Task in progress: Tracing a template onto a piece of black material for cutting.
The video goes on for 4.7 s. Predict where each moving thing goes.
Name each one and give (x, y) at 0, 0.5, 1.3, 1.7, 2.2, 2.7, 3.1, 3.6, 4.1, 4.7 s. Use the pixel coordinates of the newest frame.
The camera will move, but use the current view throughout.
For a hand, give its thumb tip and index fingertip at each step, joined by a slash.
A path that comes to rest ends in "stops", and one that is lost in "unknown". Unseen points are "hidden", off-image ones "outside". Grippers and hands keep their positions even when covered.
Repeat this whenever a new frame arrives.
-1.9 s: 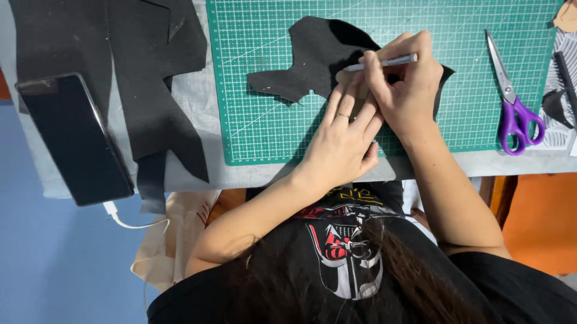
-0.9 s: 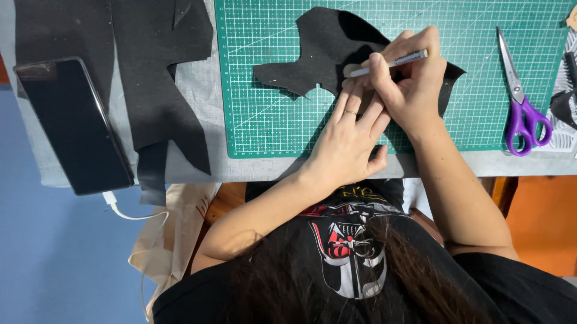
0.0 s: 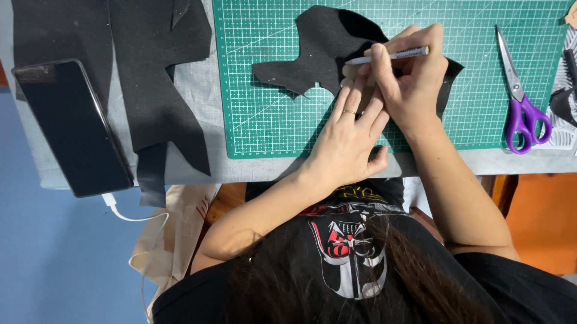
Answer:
white marking pencil: (388, 57) (387, 60) (387, 63) (383, 68) (384, 65) (383, 70) (384, 71) (381, 74) stops
right hand: (372, 45)/(401, 44) (369, 52)/(396, 48) (369, 53)/(398, 50) (366, 60)/(393, 54) (368, 56)/(397, 52) (365, 59)/(393, 53) (371, 62)/(398, 57) (367, 66)/(392, 62) (367, 72)/(389, 70) (363, 69)/(388, 66)

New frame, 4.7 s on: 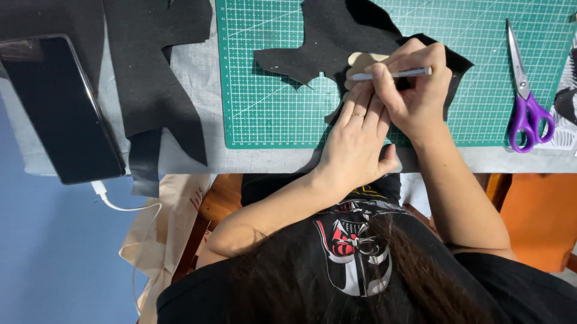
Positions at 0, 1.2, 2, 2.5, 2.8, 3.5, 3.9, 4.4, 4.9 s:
white marking pencil: (390, 75) (427, 65) (396, 82) (394, 86) (398, 88) (392, 92) (389, 92) (396, 85) (391, 87)
left hand: (393, 148)/(387, 93) (362, 70)/(375, 70) (368, 77)/(369, 73) (363, 79)/(367, 74) (365, 78)/(368, 73) (365, 77)/(368, 74) (361, 79)/(367, 73) (364, 76)/(373, 72) (362, 77)/(368, 73)
right hand: (373, 65)/(399, 63) (422, 55)/(448, 46) (382, 70)/(412, 69) (377, 76)/(408, 75) (382, 78)/(412, 75) (377, 83)/(405, 81) (374, 81)/(401, 80) (383, 73)/(412, 75) (376, 79)/(405, 78)

